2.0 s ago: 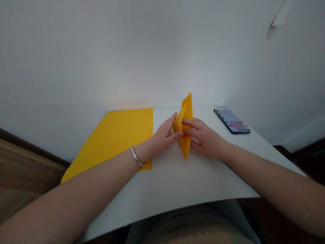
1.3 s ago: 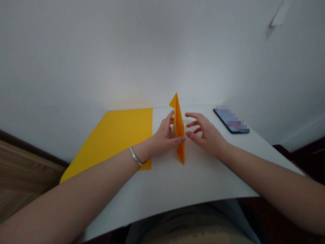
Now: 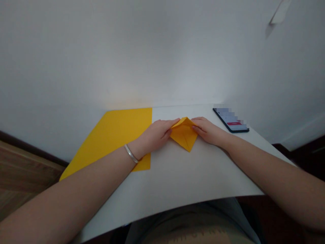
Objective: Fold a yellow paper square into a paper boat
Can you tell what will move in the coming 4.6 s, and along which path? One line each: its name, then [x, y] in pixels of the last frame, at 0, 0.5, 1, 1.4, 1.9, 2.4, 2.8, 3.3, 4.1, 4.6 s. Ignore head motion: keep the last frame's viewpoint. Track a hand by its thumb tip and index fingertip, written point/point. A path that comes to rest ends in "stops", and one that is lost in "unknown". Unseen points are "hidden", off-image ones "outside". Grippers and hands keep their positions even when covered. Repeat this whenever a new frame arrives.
folded yellow paper: [185, 134] [181, 129] [181, 133] [180, 132] [180, 133] [180, 133] [179, 131] stops
left hand: [172, 130]/[182, 120] [168, 127]/[175, 118] [166, 127]/[174, 122] [164, 129]/[173, 124] [165, 130]/[174, 122] [166, 130]/[173, 125] [168, 133]/[172, 126] [170, 132]/[169, 130] [171, 134]/[172, 123] [168, 129]/[170, 121]
right hand: [191, 127]/[184, 129] [190, 127]/[183, 120] [198, 129]/[194, 129] [197, 129]/[192, 130] [191, 133]/[189, 135] [192, 136]/[185, 136] [193, 133]/[186, 135] [187, 139]/[182, 131] [190, 135]/[181, 128] [191, 137]/[182, 130]

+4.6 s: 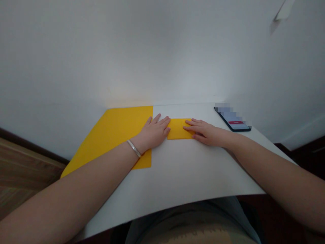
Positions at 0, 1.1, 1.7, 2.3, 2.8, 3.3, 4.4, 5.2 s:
left hand: [169, 128]/[171, 119] [170, 128]/[174, 120] [175, 131]/[175, 120] [172, 133]/[172, 122] [173, 132]/[177, 128] [174, 131]/[176, 128] [172, 131]/[176, 120] [176, 131]/[177, 122]
right hand: [192, 136]/[183, 129] [190, 141]/[186, 144] [184, 139]/[178, 137] [196, 133]/[191, 136] [194, 135]/[190, 136] [190, 141]/[185, 140] [195, 134]/[186, 136] [187, 139]/[176, 138]

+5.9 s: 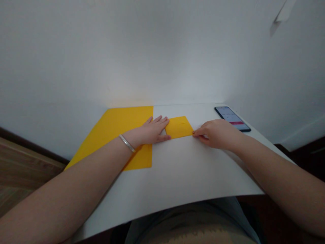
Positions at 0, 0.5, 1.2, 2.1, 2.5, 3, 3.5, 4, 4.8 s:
folded yellow paper: [179, 127] [177, 127] [180, 129] [180, 128] [182, 134] [182, 136] [183, 136] [182, 136] [183, 139]
left hand: [170, 137]/[169, 121] [174, 136]/[169, 124] [179, 142]/[181, 136] [181, 141]/[180, 139] [180, 137]/[179, 138] [176, 136]/[179, 135] [173, 135]/[171, 136] [164, 133]/[159, 137] [172, 135]/[167, 139]
right hand: [200, 136]/[194, 138] [191, 137]/[187, 133] [193, 132]/[183, 131] [189, 138]/[186, 138] [191, 137]/[188, 136] [196, 135]/[194, 135] [200, 132]/[199, 134] [201, 132]/[202, 135] [189, 135]/[190, 138]

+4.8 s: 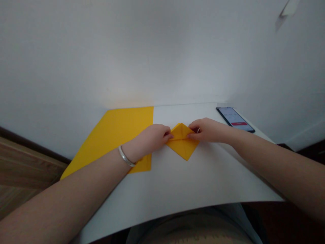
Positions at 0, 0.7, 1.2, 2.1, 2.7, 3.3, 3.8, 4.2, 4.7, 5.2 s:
left hand: [171, 136]/[166, 141] [175, 134]/[171, 140] [175, 133]/[170, 140] [174, 132]/[171, 137] [172, 135]/[168, 139] [170, 137]/[164, 140] [169, 140]/[164, 140] [167, 141]/[165, 142] [171, 127]/[172, 126] [185, 140]/[185, 124]
right hand: [189, 137]/[191, 139] [182, 138]/[183, 138] [188, 133]/[191, 137] [191, 132]/[196, 136] [184, 128]/[189, 132] [184, 129]/[188, 130] [184, 129]/[188, 131] [184, 130]/[188, 131] [184, 130]/[188, 131] [185, 128]/[188, 128]

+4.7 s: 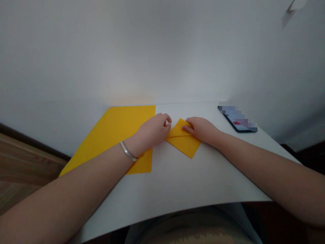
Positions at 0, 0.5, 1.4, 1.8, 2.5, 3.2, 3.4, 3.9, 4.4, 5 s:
left hand: [169, 124]/[170, 123] [183, 138]/[184, 122] [178, 132]/[182, 123] [176, 133]/[181, 125] unknown
right hand: [183, 127]/[187, 129] [184, 126]/[187, 126] [189, 129]/[192, 129] [195, 133]/[203, 137] [197, 136]/[204, 136] [200, 135]/[206, 138] [201, 134]/[206, 138] [200, 135]/[207, 137] [198, 136]/[207, 137] [194, 134]/[198, 133]

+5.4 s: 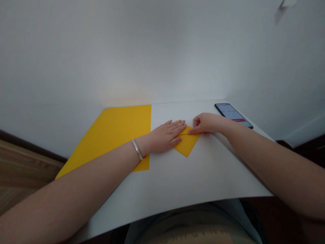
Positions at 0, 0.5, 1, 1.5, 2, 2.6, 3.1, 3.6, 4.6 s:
folded yellow paper: [185, 139] [186, 139] [183, 138] [181, 137] [180, 137] [182, 133] [178, 114] [176, 127] [181, 125]
left hand: [181, 139]/[186, 127] [182, 138]/[186, 122] [177, 133]/[185, 127] [164, 134]/[175, 127] [160, 133]/[174, 129] [171, 131]/[178, 124] [175, 118]/[175, 112] unknown
right hand: [188, 134]/[198, 132] [179, 132]/[190, 127] [193, 132]/[202, 129] [197, 133]/[206, 130] [200, 131]/[207, 131] [192, 128]/[195, 128] [187, 122]/[183, 121] [190, 134]/[177, 128] [194, 131]/[194, 134]

